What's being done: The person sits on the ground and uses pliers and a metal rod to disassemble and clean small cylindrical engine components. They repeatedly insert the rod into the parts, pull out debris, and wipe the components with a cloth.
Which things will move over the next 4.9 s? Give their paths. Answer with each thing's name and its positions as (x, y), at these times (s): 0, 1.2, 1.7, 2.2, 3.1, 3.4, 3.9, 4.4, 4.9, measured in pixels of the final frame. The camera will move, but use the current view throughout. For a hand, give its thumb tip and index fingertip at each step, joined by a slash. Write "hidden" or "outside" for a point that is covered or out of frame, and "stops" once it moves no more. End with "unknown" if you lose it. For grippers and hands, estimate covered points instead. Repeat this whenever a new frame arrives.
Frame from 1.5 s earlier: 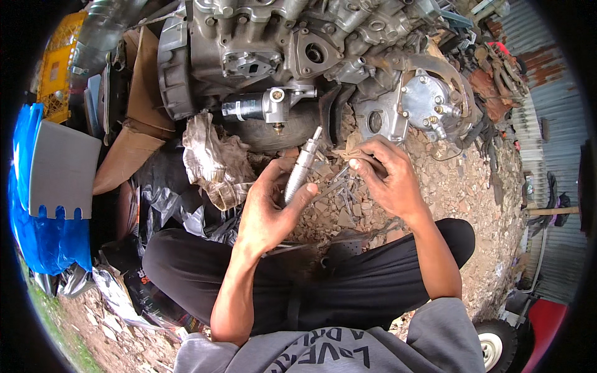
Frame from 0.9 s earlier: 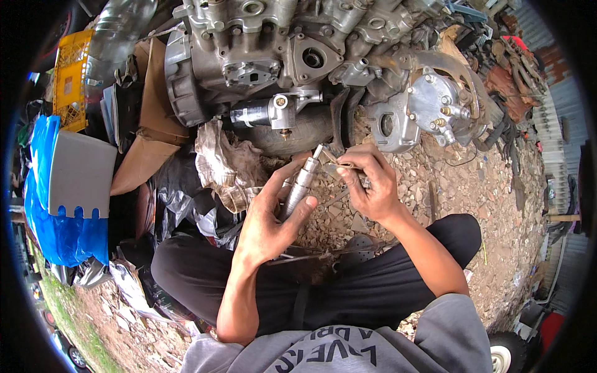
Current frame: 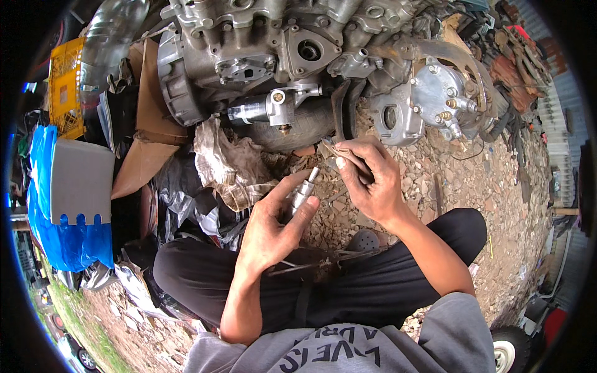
metal fuel injectors joined by a thin pipe: (300, 197) (308, 191) (323, 185) (317, 181) (308, 182) (313, 186) (312, 199) (314, 202) (317, 199)
folded reddish-brown sandpaper: (340, 155) (331, 155) (328, 153) (329, 149) (324, 148) (328, 157) (346, 154) (334, 184) (341, 189)
left hand: (315, 201)/(307, 176) (322, 190)/(311, 180) (337, 188)/(325, 176) (334, 181)/(320, 178) (324, 195)/(307, 186) (334, 197)/(313, 190) (324, 206)/(313, 207) (320, 208)/(313, 211) (318, 205)/(315, 217)
right hand: (341, 161)/(341, 148) (339, 174)/(312, 153) (353, 180)/(329, 156) (343, 170)/(329, 151) (330, 168)/(318, 153) (333, 175)/(319, 159) (352, 144)/(340, 128) (344, 172)/(320, 176) (342, 199)/(317, 177)

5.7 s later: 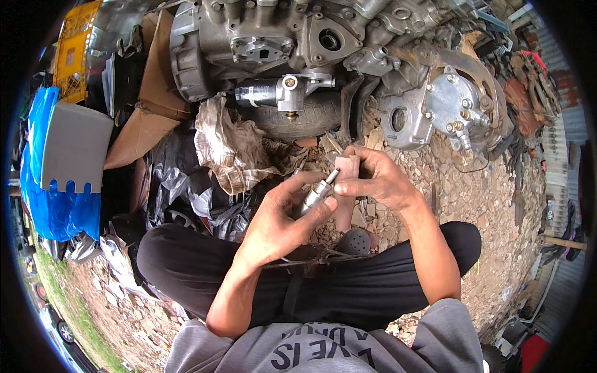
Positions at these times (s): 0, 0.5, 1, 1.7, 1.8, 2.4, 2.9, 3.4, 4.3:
metal fuel injectors joined by a thin pipe: (316, 195) (309, 193) (321, 185) (305, 214) (306, 213) (301, 225) (295, 176) (234, 144) (101, 188)
folded reddish-brown sandpaper: (346, 182) (349, 182) (341, 181) (346, 185) (347, 186) (334, 180) (309, 144) (231, 113) (316, 141)
left hand: (333, 202)/(325, 184) (332, 202)/(321, 188) (326, 184)/(324, 163) (319, 180)/(318, 182) (318, 180)/(315, 184) (311, 183)/(317, 192) (314, 187)/(296, 182) (223, 142)/(221, 115) (130, 167)/(127, 188)
right hand: (338, 187)/(337, 169) (331, 186)/(340, 178) (337, 169)/(323, 167) (342, 193)/(327, 172) (337, 193)/(323, 174) (332, 180)/(324, 174) (307, 150)/(298, 150) (240, 113)/(234, 99) (318, 136)/(313, 138)

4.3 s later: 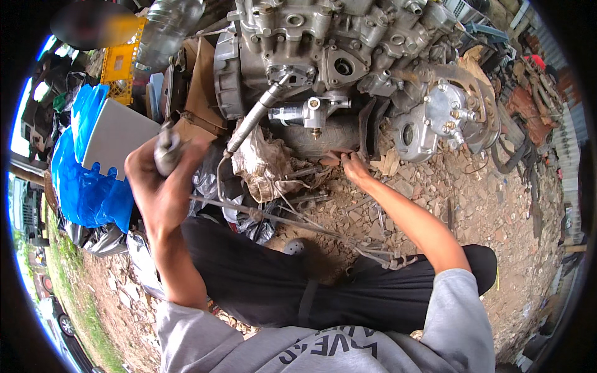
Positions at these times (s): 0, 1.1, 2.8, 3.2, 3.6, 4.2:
metal fuel injectors joined by a thin pipe: (168, 152) (154, 159) (237, 149) (285, 151) (285, 163) (291, 150)
folded reddish-brown sandpaper: (336, 158) (386, 153) (385, 104) (348, 159) (315, 183) (300, 168)
left hand: (196, 141)/(189, 157) (169, 139)/(166, 164) (243, 116)/(233, 144) (297, 119)/(274, 145) (303, 135)/(272, 157) (301, 133)/(281, 148)
right hand: (337, 153)/(333, 156) (390, 152)/(386, 144) (383, 109)/(376, 101) (359, 139)/(355, 119) (313, 175)/(294, 154) (315, 159)/(299, 139)

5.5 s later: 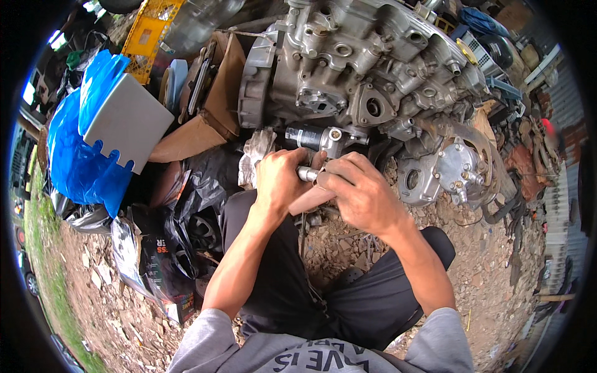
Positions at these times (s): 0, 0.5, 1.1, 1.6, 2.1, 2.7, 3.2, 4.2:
metal fuel injectors joined by a thin pipe: (308, 174) (309, 172) (305, 178) (269, 166) (280, 176) (313, 185) (312, 186) (308, 183)
folded reddish-brown sandpaper: (312, 197) (323, 160) (335, 261) (335, 261) (338, 249) (343, 182) (336, 187) (341, 183)
left hand: (319, 167)/(307, 164) (324, 171)/(309, 166) (320, 157)/(297, 171) (296, 153)/(271, 171) (305, 161)/(274, 182) (321, 173)/(305, 180) (321, 184)/(318, 172) (316, 170)/(309, 171)
right hand: (333, 182)/(331, 176) (332, 176)/(336, 166) (355, 173)/(353, 166) (358, 236)/(358, 237) (333, 253)/(335, 250) (350, 191)/(344, 174) (331, 198)/(336, 187) (340, 207)/(337, 184)

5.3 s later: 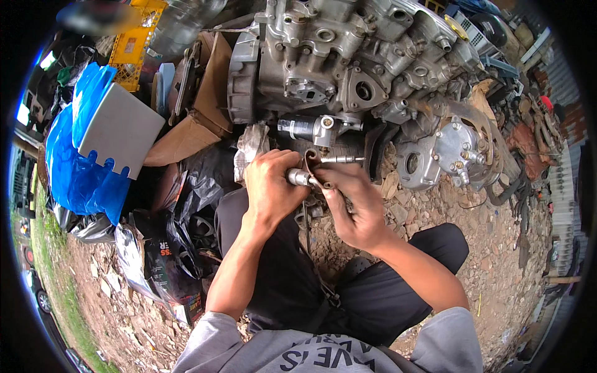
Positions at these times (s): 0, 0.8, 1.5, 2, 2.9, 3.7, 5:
metal fuel injectors joined by a thin pipe: (298, 177) (294, 174) (301, 174) (300, 176) (309, 192) (320, 184) (307, 175)
folded reddish-brown sandpaper: (316, 169) (306, 178) (335, 133) (323, 154) (334, 181) (338, 185) (329, 182)
left hand: (308, 159)/(289, 173) (302, 175)/(294, 169) (305, 176)/(302, 167) (307, 170)/(293, 174) (320, 212)/(304, 185) (313, 170)/(308, 174) (309, 161)/(302, 173)
right hand: (325, 188)/(321, 172) (339, 188)/(316, 178) (344, 176)/(327, 158) (346, 167)/(326, 157) (343, 181)/(348, 180) (338, 197)/(341, 181) (328, 179)/(335, 178)

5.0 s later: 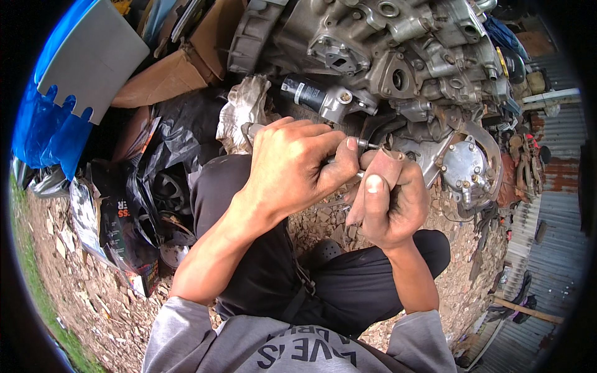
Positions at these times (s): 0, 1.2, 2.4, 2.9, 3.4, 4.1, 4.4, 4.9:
metal fuel injectors joined by a thin pipe: (336, 160) (346, 162) (348, 142) (329, 135) (348, 134) (344, 135) (335, 134) (347, 138)
folded reddish-brown sandpaper: (377, 182) (368, 172) (356, 169) (355, 182) (348, 166) (347, 177) (366, 159) (347, 174)
left hand: (345, 145)/(329, 155) (340, 139)/(325, 150) (327, 135)/(313, 148) (306, 148)/(288, 170) (315, 141)/(294, 163) (314, 139)/(295, 162) (317, 138)/(300, 159) (318, 134)/(305, 159)
right hand: (371, 175)/(374, 174) (352, 171)/(364, 175) (344, 166)/(356, 158) (360, 185)/(354, 186) (343, 182)/(355, 174) (333, 191)/(350, 176) (348, 178)/(351, 165) (339, 188)/(352, 169)

